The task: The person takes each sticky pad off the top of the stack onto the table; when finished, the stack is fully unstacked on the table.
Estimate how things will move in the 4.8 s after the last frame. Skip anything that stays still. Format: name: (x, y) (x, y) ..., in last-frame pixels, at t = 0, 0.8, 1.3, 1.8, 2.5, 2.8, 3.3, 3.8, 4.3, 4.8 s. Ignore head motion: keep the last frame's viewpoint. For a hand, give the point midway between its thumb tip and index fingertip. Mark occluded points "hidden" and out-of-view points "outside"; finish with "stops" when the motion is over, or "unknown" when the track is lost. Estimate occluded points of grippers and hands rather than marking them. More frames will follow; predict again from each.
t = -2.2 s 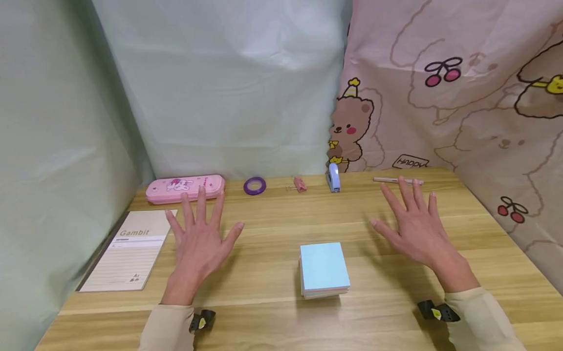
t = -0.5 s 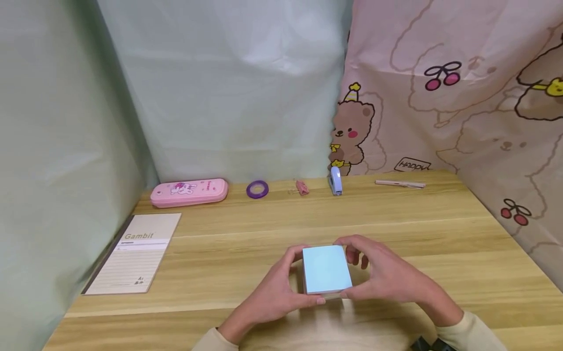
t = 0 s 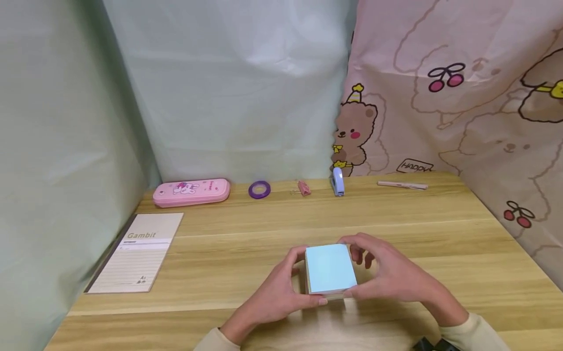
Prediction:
blue sticky note pad: (331, 268) (299, 201) (268, 204) (259, 212) (257, 217) stops
right hand: (331, 269) (297, 203) (268, 202) (257, 210) (257, 220) (257, 215) (284, 191) (328, 240) (331, 268) (330, 273)

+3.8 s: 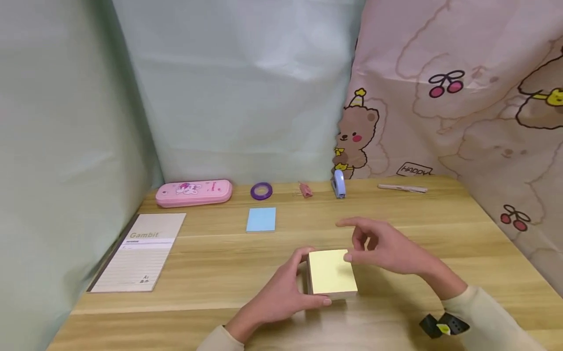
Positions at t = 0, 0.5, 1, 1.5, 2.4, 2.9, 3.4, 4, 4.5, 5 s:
yellow sticky note pad: (332, 271) (332, 271) (332, 271) (334, 270) (334, 230) (317, 210) (305, 215) (302, 218) stops
right hand: (330, 241) (333, 269) (332, 274) (332, 274) (333, 234) (315, 210) (304, 214) (301, 217) stops

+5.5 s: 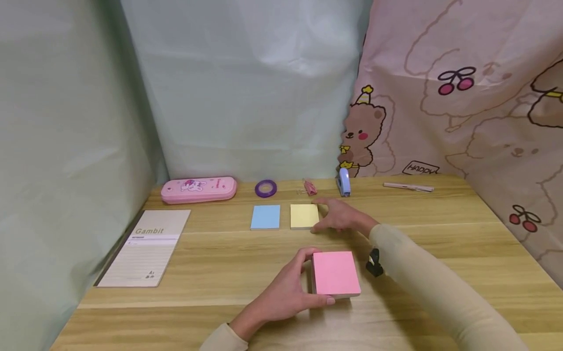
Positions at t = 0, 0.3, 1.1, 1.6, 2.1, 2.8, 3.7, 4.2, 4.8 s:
pink sticky note pad: (336, 273) (336, 273) (336, 273) (336, 274) (336, 274) (337, 273) (348, 240) (350, 220) (345, 218)
right hand: (303, 215) (308, 209) (341, 253) (336, 274) (337, 278) (338, 275) (350, 242) (350, 219) (344, 217)

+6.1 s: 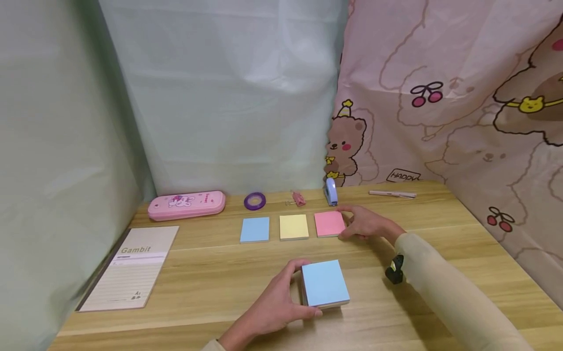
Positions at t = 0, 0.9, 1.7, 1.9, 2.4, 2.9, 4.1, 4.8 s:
blue sticky note pad: (325, 283) (325, 283) (325, 283) (325, 283) (325, 283) (325, 284) (331, 281) (352, 255)
right hand: (328, 224) (328, 223) (325, 268) (322, 277) (322, 284) (323, 285) (329, 283) (351, 256)

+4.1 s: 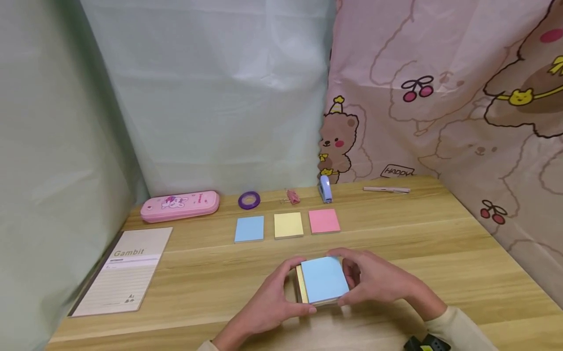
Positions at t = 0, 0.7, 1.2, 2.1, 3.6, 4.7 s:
blue sticky note pad: (325, 279) (346, 252) (356, 232) (363, 220) stops
right hand: (322, 280) (344, 253) (354, 234) (361, 218) (357, 217) (328, 259)

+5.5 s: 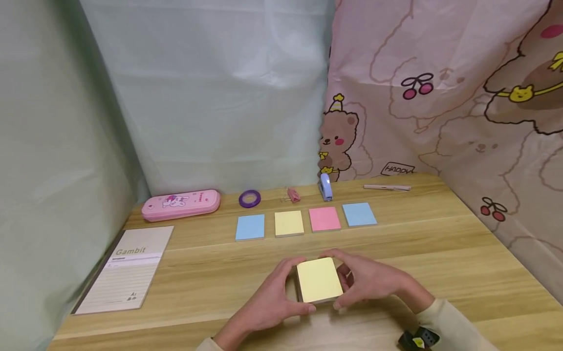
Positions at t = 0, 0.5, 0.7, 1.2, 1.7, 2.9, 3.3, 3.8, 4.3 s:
yellow sticky note pad: (319, 280) (318, 278) (317, 278) (316, 278) (313, 278) (284, 271) (255, 265) (248, 262) (248, 259)
left hand: (302, 282) (300, 281) (300, 281) (299, 281) (296, 282) (267, 276) (239, 269) (231, 265) (231, 263)

